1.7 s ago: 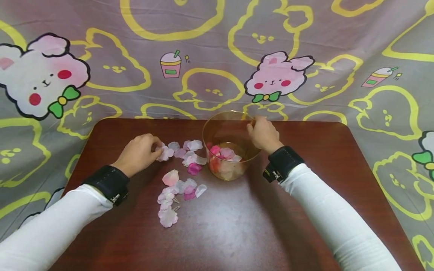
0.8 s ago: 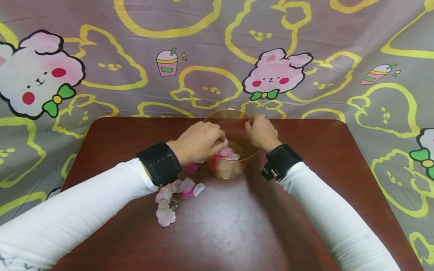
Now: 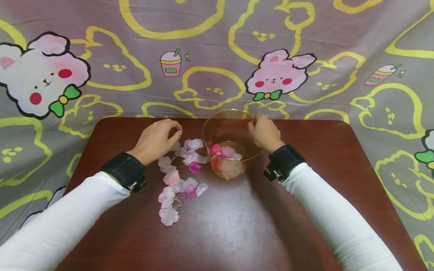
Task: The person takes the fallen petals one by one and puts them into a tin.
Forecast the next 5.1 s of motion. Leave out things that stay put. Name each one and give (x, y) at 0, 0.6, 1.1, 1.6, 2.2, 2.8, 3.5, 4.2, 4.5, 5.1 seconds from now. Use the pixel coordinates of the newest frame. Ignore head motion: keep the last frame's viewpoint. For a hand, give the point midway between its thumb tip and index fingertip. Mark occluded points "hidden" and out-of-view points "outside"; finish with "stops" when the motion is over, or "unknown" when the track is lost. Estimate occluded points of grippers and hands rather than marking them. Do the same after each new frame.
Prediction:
pale pink blossom: (165, 163) (165, 163) (165, 159) (167, 128) (234, 142) (228, 152) stops
peach-pink petal: (172, 178) (172, 178) (172, 178) (172, 178) (172, 178) (172, 178) (174, 178) (168, 160) (174, 127) (228, 131)
left hand: (174, 133) (158, 162) (153, 157) (157, 128) (212, 139) (199, 128) (162, 175) (161, 158) (167, 126) (217, 129)

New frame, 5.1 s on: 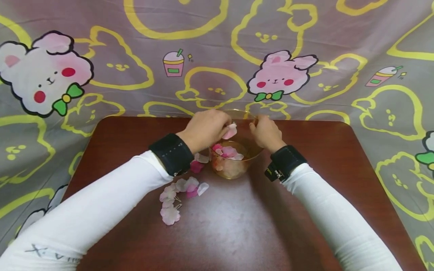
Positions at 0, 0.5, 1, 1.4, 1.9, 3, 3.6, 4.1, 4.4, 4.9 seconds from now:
peach-pink petal: (230, 131) (231, 150) (233, 167) (233, 167) (233, 167) (233, 167) hidden hidden hidden hidden
pale pink blossom with stem: (168, 196) (168, 196) (168, 196) (168, 196) (166, 194) (196, 117) (229, 146) (229, 151) stops
left hand: (219, 129) (220, 145) (192, 129) (169, 174) (159, 189) (184, 114) (215, 138) (217, 137) (190, 141) (169, 198)

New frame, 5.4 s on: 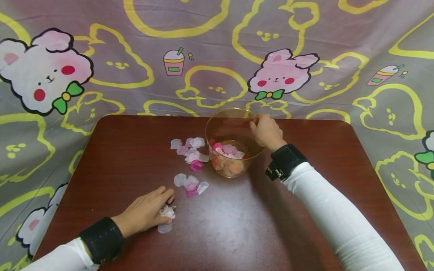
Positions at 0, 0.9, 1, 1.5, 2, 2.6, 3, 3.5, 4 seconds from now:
ruffled pale pink blossom with stem: (167, 214) (168, 195) (168, 195) (168, 195) (168, 195) (168, 195) (171, 194) (169, 172) (208, 119)
thin pale lilac petal: (165, 227) (169, 181) (173, 168) (219, 128) hidden hidden hidden hidden hidden
left hand: (165, 211) (165, 175) (168, 163) (211, 127) (219, 138) (169, 167) (164, 192) (161, 166) (196, 122)

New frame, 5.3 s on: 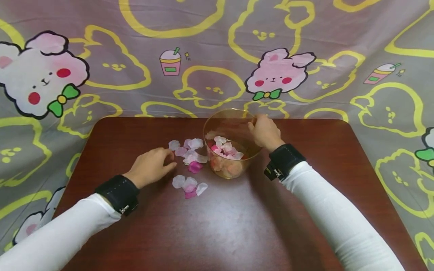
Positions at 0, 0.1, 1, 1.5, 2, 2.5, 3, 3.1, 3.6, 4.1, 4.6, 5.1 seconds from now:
round white petal: (178, 181) (178, 181) (173, 160) (215, 122) hidden hidden hidden hidden hidden hidden hidden hidden
light pink petal: (190, 184) (190, 184) (178, 172) (176, 169) (176, 169) (176, 169) (176, 172) (176, 173) (175, 142) (223, 126) (227, 143) hidden
magenta petal: (191, 193) (191, 193) (177, 178) (176, 177) (176, 177) (176, 177) (176, 177) (175, 180) (171, 180) stops
left hand: (167, 161) (167, 170) (165, 158) (203, 124) (218, 142) (178, 131) (170, 171) (170, 171) (173, 143) (212, 127) (219, 143) (180, 141)

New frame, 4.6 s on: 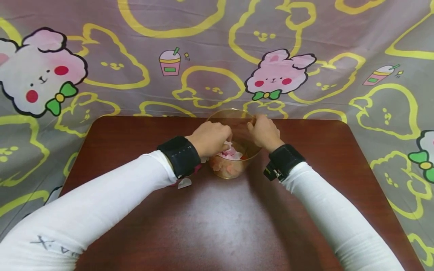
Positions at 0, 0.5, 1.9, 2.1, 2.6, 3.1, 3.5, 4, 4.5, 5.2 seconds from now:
magenta petal: (170, 180) (170, 180) (193, 119) (217, 118) (230, 147) hidden hidden hidden hidden hidden
translucent white petal: (168, 191) (168, 191) (168, 191) (168, 191) (168, 191) (168, 191) (168, 191) (171, 177) (218, 125) (225, 140)
left hand: (219, 143) (180, 141) (185, 122) (207, 121) (218, 147) (196, 129) (165, 177) (166, 173) (209, 125) (217, 140)

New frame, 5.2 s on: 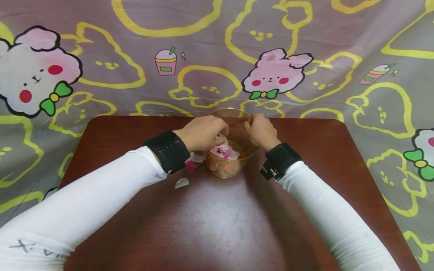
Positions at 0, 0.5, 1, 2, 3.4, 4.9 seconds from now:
folded white petal: (182, 183) (182, 183) (182, 184) (225, 137) hidden hidden
deep magenta petal: (191, 166) (191, 166) (191, 166) (191, 166) (191, 167) (226, 142)
left hand: (214, 140) (174, 155) (173, 181) (213, 136) (183, 168) (214, 140)

